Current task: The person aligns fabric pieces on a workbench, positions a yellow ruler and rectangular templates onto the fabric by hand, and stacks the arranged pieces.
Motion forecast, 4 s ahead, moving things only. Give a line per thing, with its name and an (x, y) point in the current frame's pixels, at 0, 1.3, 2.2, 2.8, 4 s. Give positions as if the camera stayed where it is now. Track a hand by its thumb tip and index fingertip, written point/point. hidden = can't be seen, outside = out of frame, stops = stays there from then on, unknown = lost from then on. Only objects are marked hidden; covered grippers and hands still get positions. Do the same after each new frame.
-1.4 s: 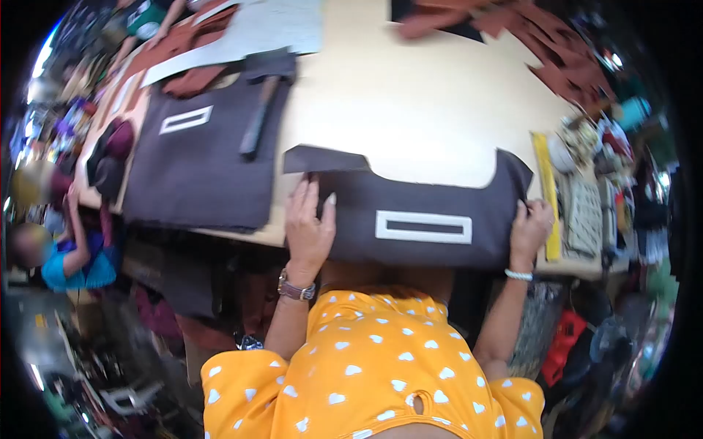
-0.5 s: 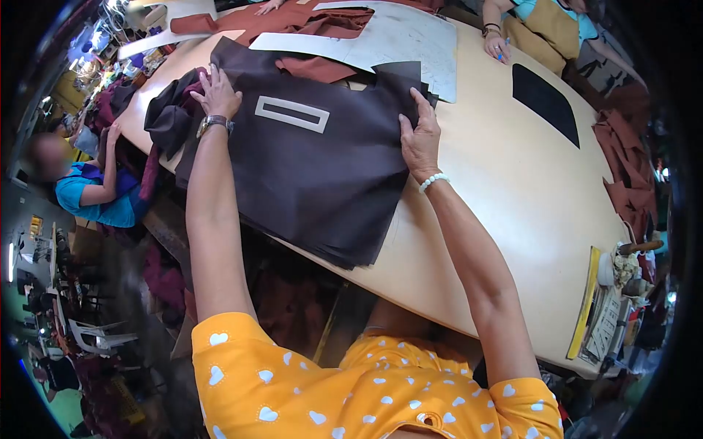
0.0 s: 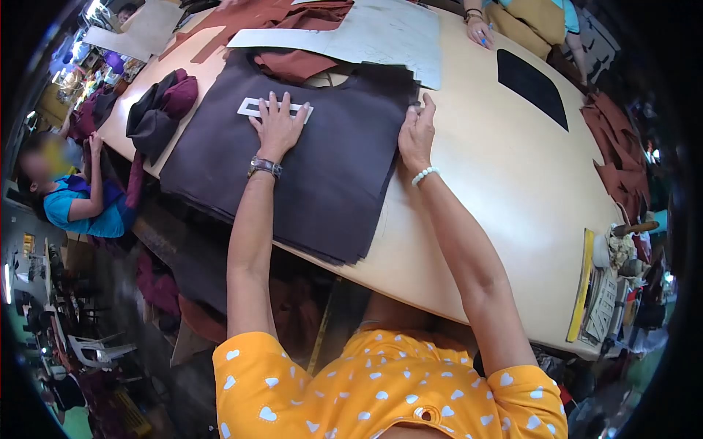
dark fabric panel with white rectangular frame: (297, 159) (295, 162) (293, 160) (291, 176) (291, 176)
hammer: hidden (391, 96) (363, 119) (372, 125) (372, 125)
left hand: (307, 108)/(284, 93) (318, 113)/(285, 93) (321, 116)/(286, 93) (195, 173)/(175, 165) (227, 281)/(223, 271)
right hand: (410, 110)/(424, 93) (384, 113)/(424, 99) (354, 110)/(363, 93) (413, 286)/(412, 262) (415, 278)/(413, 268)

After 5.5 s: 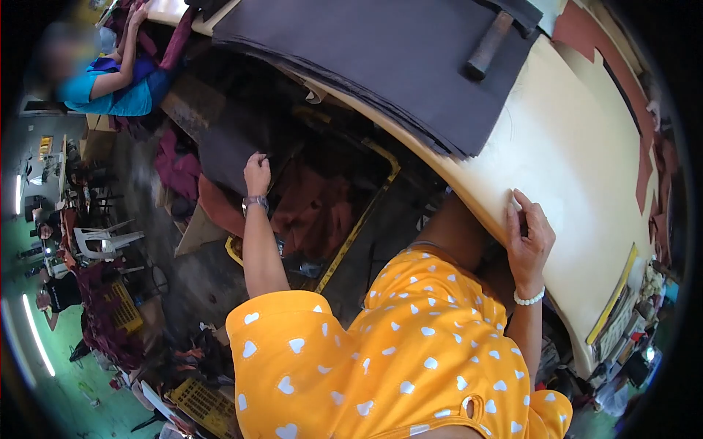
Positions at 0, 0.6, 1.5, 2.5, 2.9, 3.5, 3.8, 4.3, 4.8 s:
dark fabric panel: (233, 143) (559, 260) (664, 224) (618, 222) (597, 181) (595, 190) (585, 209) (585, 211) (578, 198)
left hand: (263, 158)/(262, 155) (595, 170)/(597, 155) (654, 178)/(672, 190) (599, 156)/(581, 157) (531, 140)/(528, 80) (542, 156)/(549, 121) (566, 184)/(576, 157) (574, 180)/(587, 160) (566, 159)/(574, 141)
right hand: (512, 208)/(516, 194) (587, 183)/(597, 138) (644, 300)/(660, 286) (631, 232)/(644, 206) (598, 195)/(623, 192) (617, 188)/(632, 175) (610, 219)/(619, 214) (614, 223)/(627, 226) (608, 215)/(624, 223)

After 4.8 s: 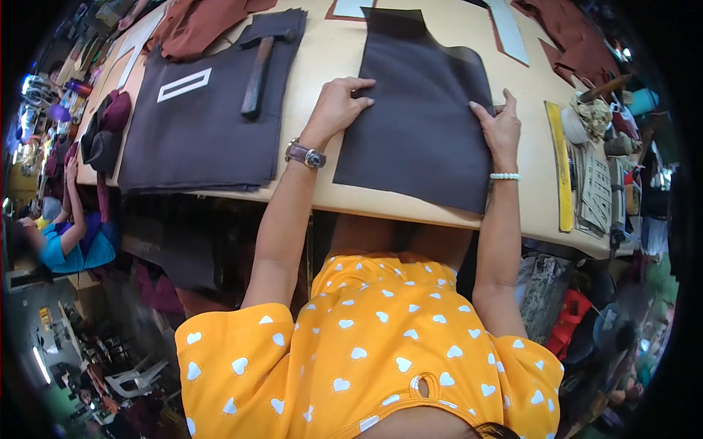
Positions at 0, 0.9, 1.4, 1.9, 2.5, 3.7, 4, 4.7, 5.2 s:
dark fabric panel: (417, 119) (411, 125) (416, 125) (421, 120) (424, 117) (423, 169) (430, 172) (431, 175) (433, 177)
small black thread snips: hidden hidden hidden (572, 170) (572, 170) (574, 156) (574, 151) (497, 132) (496, 137)
left hand: (370, 102)/(370, 80) (360, 107)/(365, 82) (360, 103)/(367, 76) (484, 200)/(483, 159) (483, 202)/(479, 157) (477, 121)/(465, 96) (486, 115)/(479, 110) (485, 129)/(486, 134) (486, 132)/(485, 136)
right hand: (472, 103)/(505, 93) (461, 106)/(500, 94) (461, 108)/(501, 93) (495, 125)/(513, 107) (495, 123)/(498, 94) (573, 167)/(574, 167) (572, 157)/(577, 150) (501, 141)/(492, 134) (499, 143)/(490, 142)

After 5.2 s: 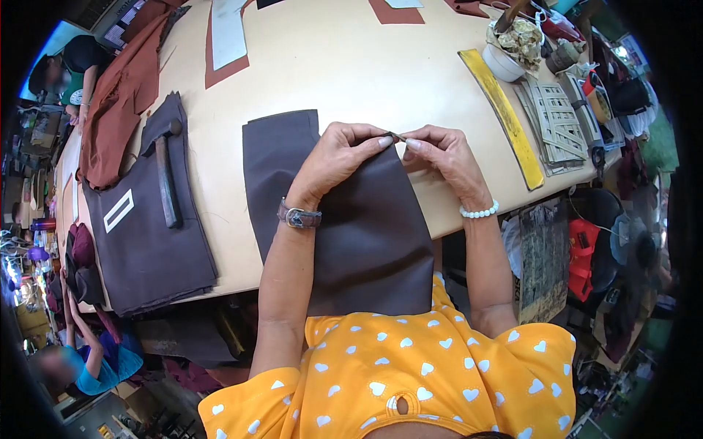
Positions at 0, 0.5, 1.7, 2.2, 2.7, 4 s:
dark fabric panel: (349, 219) (348, 221) (350, 232) (333, 187) (358, 180) (362, 194)
small black thread snips: (402, 138) (402, 140) (514, 123) stops
left hand: (387, 141)/(392, 141) (389, 141)/(393, 141) (363, 137)/(354, 98) (287, 223)/(281, 221) (311, 229)/(282, 203) (323, 239)/(292, 207)
right hand: (410, 142)/(401, 144) (408, 142)/(401, 145) (400, 168)/(421, 122) (327, 220)/(319, 188) (307, 223)/(321, 217) (426, 217)/(445, 177)

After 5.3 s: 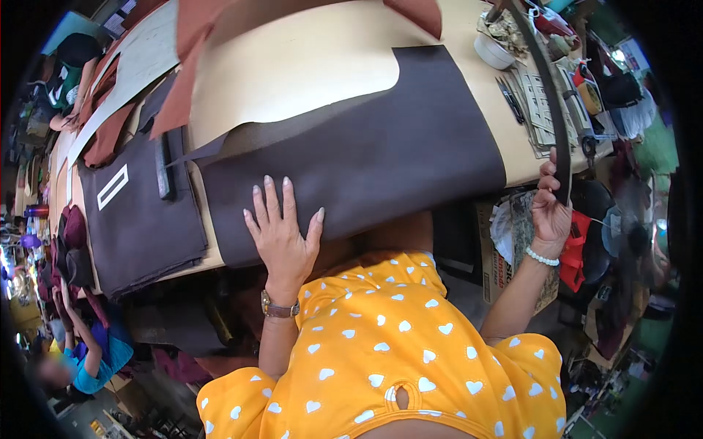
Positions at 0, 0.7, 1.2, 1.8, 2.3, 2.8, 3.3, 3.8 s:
yellow ruler: (552, 99) (369, 180) (336, 137) (329, 129) stops
left hand: (316, 213)/(286, 180) (268, 203)/(248, 184) (281, 187)/(257, 163) (267, 182)/(249, 159) (267, 181)/(251, 158) (267, 181)/(260, 162) stops
right hand: (562, 178)/(548, 151) (467, 147)/(477, 132) (436, 121)/(438, 103) (436, 130)/(436, 103) (438, 128)/(437, 101) (430, 129)/(422, 115) stops

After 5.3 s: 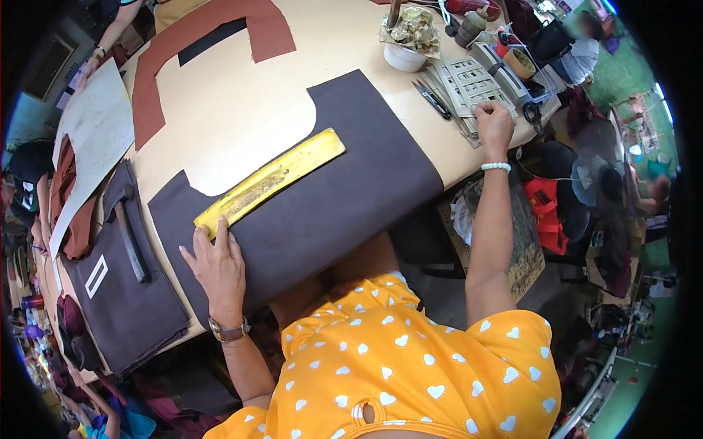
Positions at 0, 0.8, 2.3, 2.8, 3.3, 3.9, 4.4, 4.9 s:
white rectangular frame template: (489, 104) (512, 72) (281, 210) (278, 211) (288, 202) (278, 210) stops
white rectangular frame template: hidden (519, 73) (456, 123) (456, 123) (456, 123) (456, 123) (499, 71) (492, 79)
left hand: (227, 238)/(219, 218) (228, 239)/(219, 219) (229, 240)/(205, 210) (229, 241)/(217, 216) (244, 265)/(243, 236) (231, 272)/(236, 245) (231, 270)/(237, 244) (228, 262)/(209, 238)
right hand: (471, 107)/(478, 108) (497, 90)/(491, 93) (322, 183)/(323, 161) (318, 183)/(319, 174) (240, 288)/(238, 223) (383, 158)/(382, 120) (480, 103)/(485, 69) (344, 147)/(342, 124)

